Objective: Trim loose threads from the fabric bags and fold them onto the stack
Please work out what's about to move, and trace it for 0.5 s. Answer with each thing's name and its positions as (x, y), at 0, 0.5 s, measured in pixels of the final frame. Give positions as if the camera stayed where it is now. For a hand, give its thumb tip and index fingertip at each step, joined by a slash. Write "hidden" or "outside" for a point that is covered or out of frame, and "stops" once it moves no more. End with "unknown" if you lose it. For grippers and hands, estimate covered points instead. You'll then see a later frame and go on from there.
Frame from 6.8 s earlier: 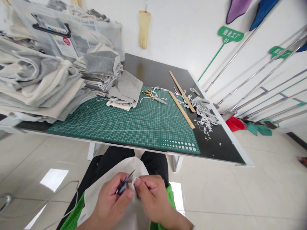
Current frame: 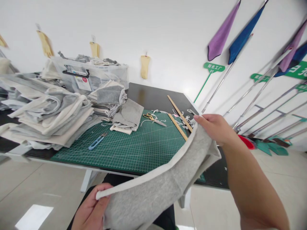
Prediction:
grey fabric piece with curled white edges: (161, 184) (155, 174)
left hand: (109, 188)/(111, 190) (124, 175)/(123, 176)

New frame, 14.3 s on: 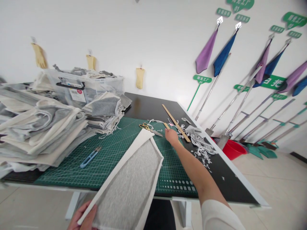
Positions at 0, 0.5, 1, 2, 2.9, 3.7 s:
grey fabric piece with curled white edges: hidden hidden (132, 182) (132, 181) (139, 178) (142, 181)
right hand: (164, 133)/(166, 131) (162, 132)/(164, 129) (150, 149)/(152, 145) (155, 144)/(154, 145) (154, 148)/(153, 145) (166, 145)/(164, 141)

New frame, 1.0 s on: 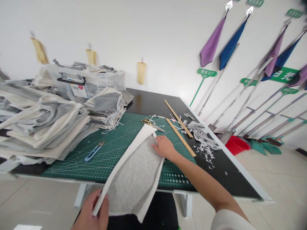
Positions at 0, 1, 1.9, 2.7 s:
grey fabric piece with curled white edges: (135, 176) (136, 174) (142, 172) (145, 175)
right hand: (153, 144)/(155, 140) (158, 139)/(157, 140) (157, 143)/(156, 140) (169, 140)/(167, 136)

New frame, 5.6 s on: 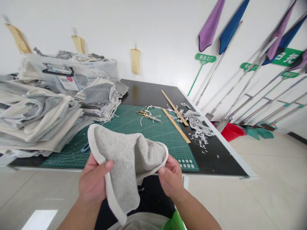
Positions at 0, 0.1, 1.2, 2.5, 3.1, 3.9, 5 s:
grey fabric piece with curled white edges: (127, 163) (127, 162) (138, 172) (146, 140) (144, 144) (144, 144) (139, 139)
right hand: (160, 165)/(153, 153) (154, 168)/(149, 158) (187, 158)/(181, 159) (168, 117)/(167, 120) (161, 128)/(162, 125) (153, 165)/(149, 161) (148, 148)/(147, 145)

